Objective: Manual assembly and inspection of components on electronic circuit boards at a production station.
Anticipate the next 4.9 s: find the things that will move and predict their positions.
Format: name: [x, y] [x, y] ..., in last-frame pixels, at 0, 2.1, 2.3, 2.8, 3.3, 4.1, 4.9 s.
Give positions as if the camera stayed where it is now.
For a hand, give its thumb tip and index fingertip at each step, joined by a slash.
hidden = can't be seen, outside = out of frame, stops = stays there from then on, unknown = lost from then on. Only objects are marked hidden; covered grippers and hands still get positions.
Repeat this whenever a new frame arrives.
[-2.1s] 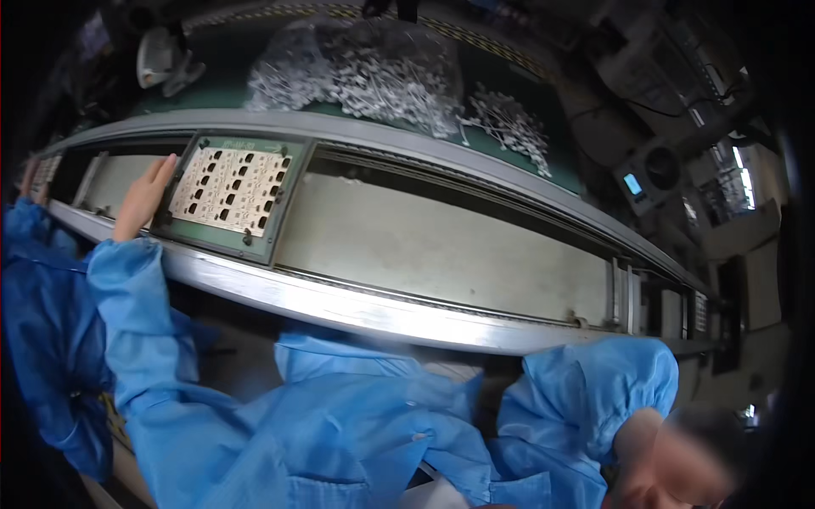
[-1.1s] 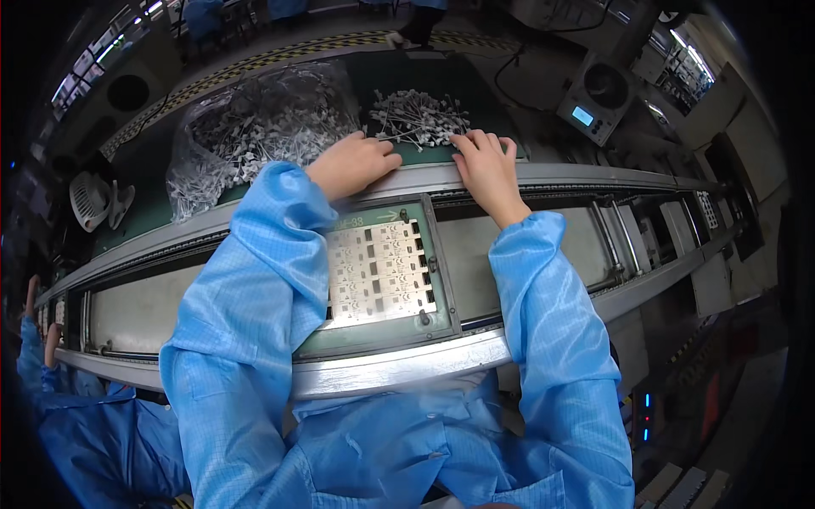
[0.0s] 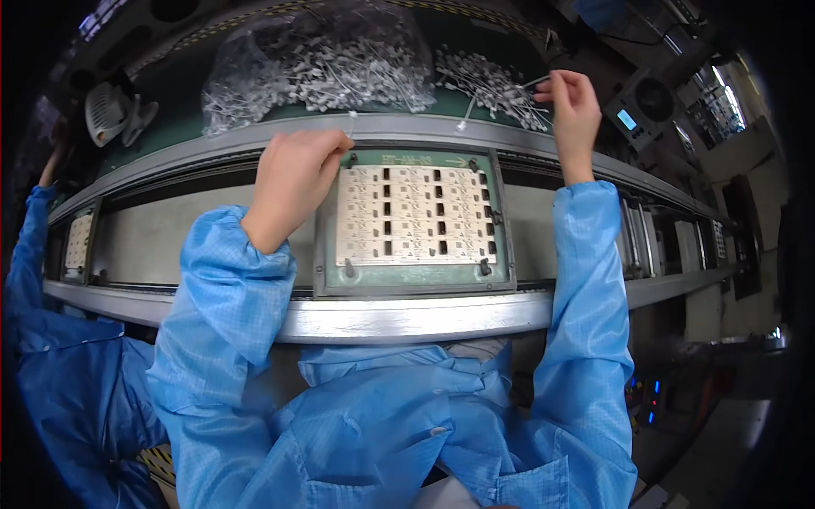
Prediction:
white connector wire: [352, 125] [345, 139] [354, 137] [350, 140] [348, 144] hidden [348, 136]
white connector wire: [532, 84] [397, 141] stops
white connector wire: hidden [456, 114] [468, 118] [488, 103] [524, 86] [508, 91] [494, 121]
left hand: [334, 151]/[342, 143] [343, 176]/[342, 174] [345, 173]/[346, 171] [340, 177]/[341, 175] [339, 199]/[342, 185] [449, 69]/[447, 62] [416, 75]/[419, 70]
right hand: [549, 74]/[547, 72] [448, 163]/[423, 151] [494, 112]/[471, 95] [482, 102]/[473, 93] [516, 110]/[506, 100] [515, 114]/[524, 111] [500, 120]/[493, 111]

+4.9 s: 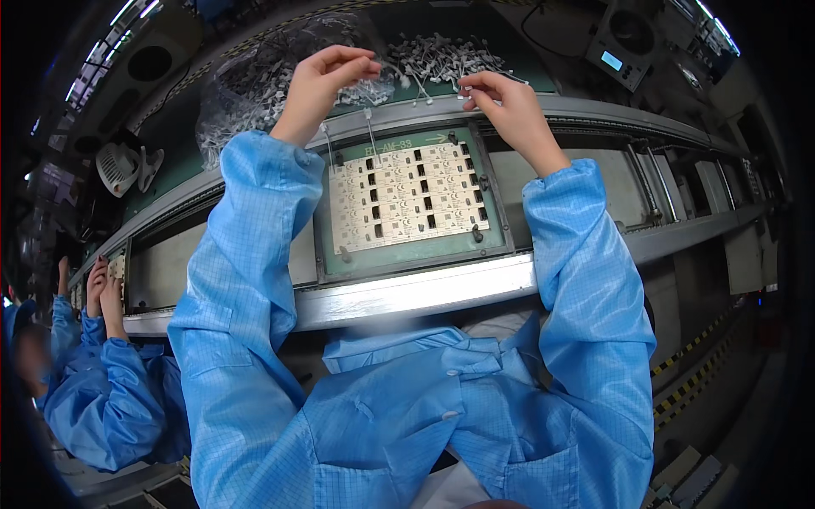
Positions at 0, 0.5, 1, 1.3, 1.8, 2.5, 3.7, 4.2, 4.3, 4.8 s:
white connector wire: [463, 92] [420, 123] stops
white connector wire: [379, 64] [308, 127] [330, 129] [330, 134] [337, 146] [334, 151] [335, 136] hidden hidden hidden
white connector wire: hidden hidden hidden hidden hidden hidden hidden [439, 91] [422, 112] [422, 135]
left hand: [371, 68]/[377, 63] [307, 149]/[307, 143] [326, 161]/[321, 156] [323, 164]/[319, 158] [330, 180]/[328, 178] [328, 191]/[329, 190] [328, 167]/[332, 170] [363, 130]/[373, 121] [391, 107]/[401, 95] [401, 98]/[404, 89]
right hand: [469, 89]/[461, 82] [439, 141]/[441, 136] [449, 153]/[448, 149] [454, 159]/[444, 153] [434, 95]/[445, 92] [451, 77]/[453, 74] [480, 57]/[484, 55] [470, 102]/[459, 92] [445, 128]/[434, 115] [445, 163]/[445, 162]

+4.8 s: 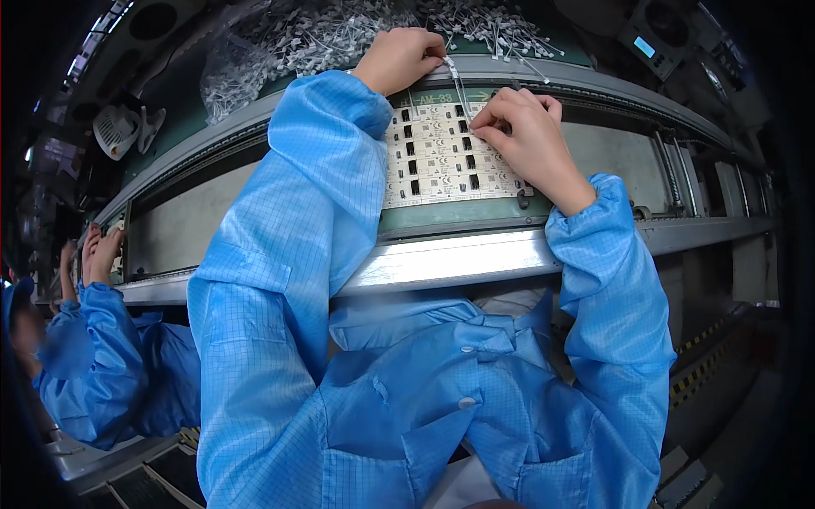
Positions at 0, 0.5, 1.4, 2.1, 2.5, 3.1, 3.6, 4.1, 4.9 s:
white connector wire: hidden [420, 44] [414, 97] [419, 103] stops
white connector wire: hidden hidden hidden [498, 84] [483, 103] stops
white connector wire: hidden hidden hidden hidden hidden hidden [316, 79] [372, 118] [362, 122]
white connector wire: hidden hidden hidden hidden hidden hidden hidden [538, 67] [535, 43]
left hand: [436, 58]/[440, 50] [421, 71]/[419, 63] [408, 136]/[410, 133] [428, 136]/[415, 132] [436, 45]/[435, 45] [414, 5]/outside [316, 86]/[320, 68] [372, 162]/[375, 155] [368, 163]/[369, 157]
right hand: [484, 129]/[483, 128] [492, 129]/[491, 129] [469, 20]/[474, 20] [507, 109]/[505, 99] [490, 139]/[492, 135] [492, 149]/[493, 146] [509, 168]/[489, 153] [553, 75]/[557, 70] [572, 55]/[568, 55]

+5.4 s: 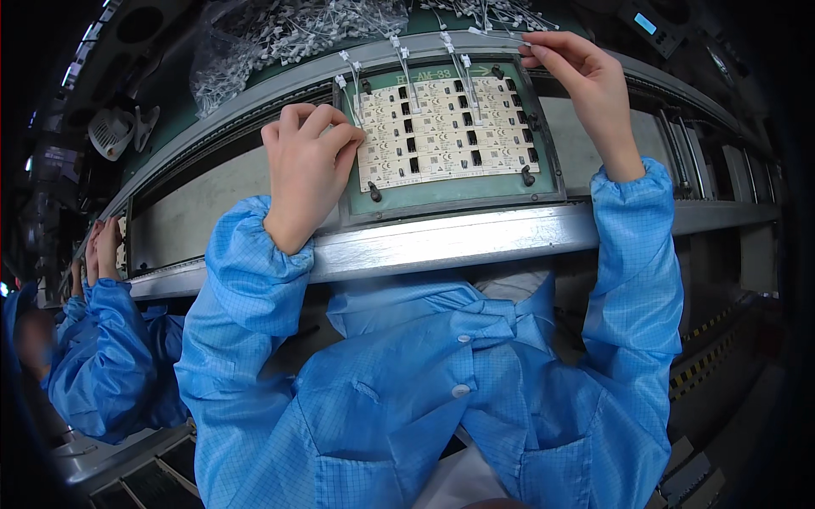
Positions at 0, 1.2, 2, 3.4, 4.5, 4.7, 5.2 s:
white connector wire: [497, 36] [411, 81] [393, 99] [408, 97] stops
white connector wire: hidden hidden [330, 109] [348, 120] hidden hidden [337, 120]
white connector wire: hidden hidden hidden [500, 16] [466, 102] stops
left hand: [354, 146]/[356, 139] [438, 22]/[444, 17] [335, 149]/[336, 145] [346, 168]/[351, 155] [438, 9]/[442, 6] outside [304, 142]/[307, 134]
right hand: [540, 51]/[525, 36] [425, 121]/[425, 118] [436, 111]/[428, 108] outside [485, 144]/[489, 139] [485, 144]/[486, 141] [500, 137]/[476, 129]

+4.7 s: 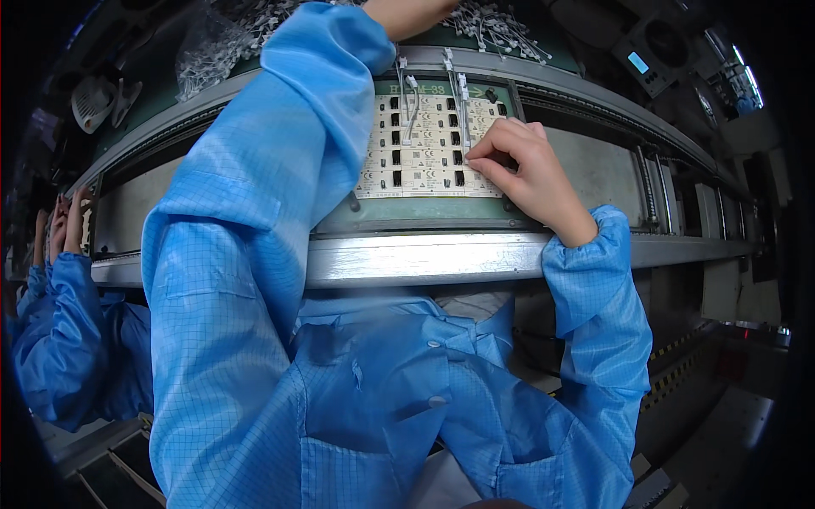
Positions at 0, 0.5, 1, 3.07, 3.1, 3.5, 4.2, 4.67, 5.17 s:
white connector wire: hidden [320, 90] [342, 136] hidden hidden hidden hidden hidden hidden
white connector wire: hidden hidden hidden [430, 88] [422, 101] [427, 107] [401, 118] [404, 112] [412, 120]
left hand: [441, 13]/[434, 10] [300, 136]/[305, 128] [339, 183]/[337, 179] [402, 116]/[406, 112] [403, 128]/[408, 127] [404, 151]/[405, 151] [390, 158]/[391, 154] [384, 164]/[387, 159] [392, 173]/[399, 161]
right hand: [478, 163]/[479, 160] [492, 158]/[469, 148] [512, 46]/[506, 36] [488, 179]/[483, 174] [488, 180]/[483, 175] [497, 199]/[487, 191] [504, 24]/[505, 28] [534, 7]/[530, 8] [550, 16]/[547, 16]

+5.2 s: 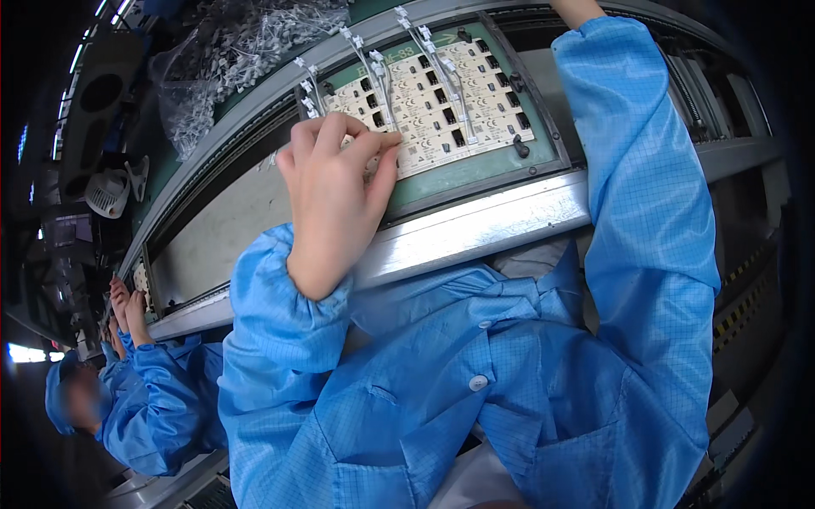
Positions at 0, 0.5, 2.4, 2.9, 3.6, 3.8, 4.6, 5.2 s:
white connector wire: hidden hidden hidden [366, 115] [400, 145] [401, 147] [384, 135] hidden
left hand: [388, 157]/[390, 142] [388, 138]/[385, 133] [386, 165]/[391, 150] [333, 116]/[338, 97] [351, 116]/[342, 104] [356, 116]/[346, 104] [335, 112]/[334, 95] [367, 74]/[330, 65]
right hand: outside outside outside [407, 137]/[405, 127] [444, 140]/[442, 131] [446, 144]/[446, 137] [499, 60]/[527, 10] [350, 39]/[326, 38]

